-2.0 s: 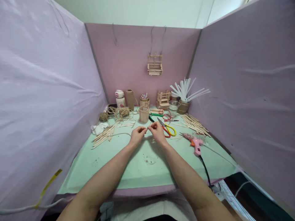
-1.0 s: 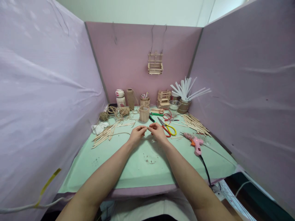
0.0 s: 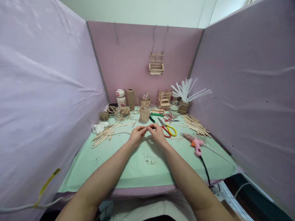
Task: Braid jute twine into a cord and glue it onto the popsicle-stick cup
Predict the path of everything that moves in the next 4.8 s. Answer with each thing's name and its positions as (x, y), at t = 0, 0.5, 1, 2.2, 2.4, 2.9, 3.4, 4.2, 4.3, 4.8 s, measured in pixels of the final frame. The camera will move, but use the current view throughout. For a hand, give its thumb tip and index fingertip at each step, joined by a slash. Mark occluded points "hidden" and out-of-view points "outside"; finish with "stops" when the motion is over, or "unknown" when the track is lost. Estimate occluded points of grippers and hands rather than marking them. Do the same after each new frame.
left hand: (148, 128)/(147, 128) (152, 132)/(151, 134) (150, 129)/(151, 129) (146, 128)/(146, 127) (147, 129)/(147, 128) (147, 128)/(148, 129) (148, 129)/(150, 128) (149, 130)/(149, 131) (149, 129)/(148, 131) (148, 128)/(147, 129)
right hand: (148, 127)/(148, 128) (153, 123)/(154, 127) (150, 123)/(147, 129) (150, 126)/(150, 123) (148, 128)/(145, 128) (148, 127)/(149, 129) (149, 125)/(150, 127) (149, 127)/(152, 124) stops

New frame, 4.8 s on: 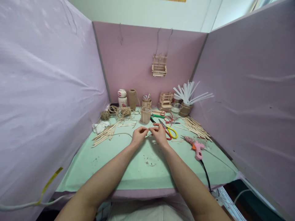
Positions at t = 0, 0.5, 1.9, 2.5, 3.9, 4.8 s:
right hand: (150, 128)/(154, 125) (150, 127)/(150, 129) (150, 128)/(150, 129) (155, 123)/(155, 126) (154, 124)/(154, 128) (150, 129)/(148, 128)

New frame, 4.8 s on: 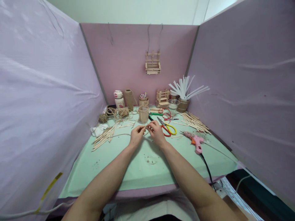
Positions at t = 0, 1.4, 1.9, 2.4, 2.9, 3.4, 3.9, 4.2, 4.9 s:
jute twine cord: (146, 127) (148, 128) (148, 128) (147, 128) (146, 128) (153, 132) (150, 129) (152, 130) (146, 127)
left hand: (146, 128)/(146, 128) (148, 128)/(148, 130) (148, 128)/(148, 129) (147, 129)/(147, 129) (147, 128)/(147, 129) (153, 132)/(152, 136) (151, 129)/(152, 130) (152, 131)/(154, 132) (146, 128)/(148, 127)
right hand: (148, 128)/(146, 127) (149, 126)/(152, 123) (149, 127)/(151, 125) (149, 127)/(149, 128) (147, 128)/(148, 128) (156, 122)/(156, 124) (150, 123)/(149, 128) (153, 122)/(154, 125) (147, 128)/(146, 127)

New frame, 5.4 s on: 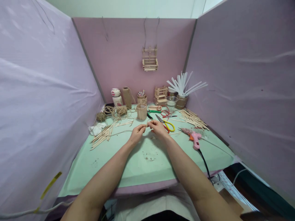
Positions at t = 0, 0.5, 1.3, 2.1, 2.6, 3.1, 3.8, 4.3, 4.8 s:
left hand: (146, 127)/(148, 127) (151, 130)/(152, 132) (147, 126)/(148, 127) (145, 124)/(146, 126) (145, 125)/(145, 127) (145, 126)/(145, 126) (145, 127)/(146, 126) (145, 125)/(145, 126) (149, 129)/(148, 130)
right hand: (148, 122)/(148, 125) (151, 121)/(153, 121) (146, 124)/(150, 124) (146, 123)/(147, 126) (147, 123)/(146, 125) (147, 124)/(146, 126) (146, 125)/(145, 126) (146, 124)/(146, 126) (152, 121)/(152, 124)

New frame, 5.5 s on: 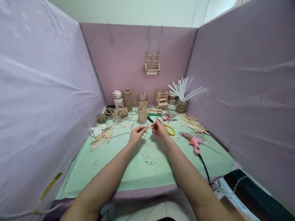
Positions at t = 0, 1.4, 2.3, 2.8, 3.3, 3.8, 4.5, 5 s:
jute twine cord: (148, 128) (146, 128) (147, 128) (147, 128) (146, 127) (146, 128) (145, 128) (152, 132)
left hand: (148, 128)/(148, 128) (146, 129)/(147, 128) (148, 129)/(148, 131) (147, 128)/(147, 129) (145, 128)/(146, 128) (145, 129)/(146, 130) (146, 129)/(146, 130) (152, 133)/(151, 136)
right hand: (154, 119)/(152, 125) (147, 127)/(147, 129) (148, 126)/(152, 123) (149, 126)/(149, 123) (147, 127)/(147, 128) (147, 128)/(147, 129) (146, 128)/(147, 128) (155, 124)/(155, 126)

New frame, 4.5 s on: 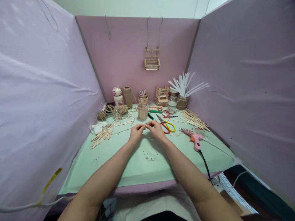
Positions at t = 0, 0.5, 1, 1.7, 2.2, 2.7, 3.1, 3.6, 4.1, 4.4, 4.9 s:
jute twine cord: (145, 125) (152, 129) (149, 126) (148, 126) (150, 127) (144, 123) (147, 124) stops
left hand: (146, 126)/(146, 127) (151, 130)/(151, 132) (149, 127)/(149, 128) (148, 127)/(149, 128) (150, 129)/(151, 130) (144, 125)/(146, 125) (147, 126)/(148, 126) (147, 125)/(148, 126) (148, 126)/(149, 127) (148, 126)/(149, 128) (147, 125)/(147, 126)
right hand: (146, 125)/(147, 125) (154, 121)/(154, 123) (152, 120)/(153, 122) (147, 123)/(149, 124) (152, 119)/(153, 124) (147, 125)/(145, 124) (148, 123)/(149, 125) stops

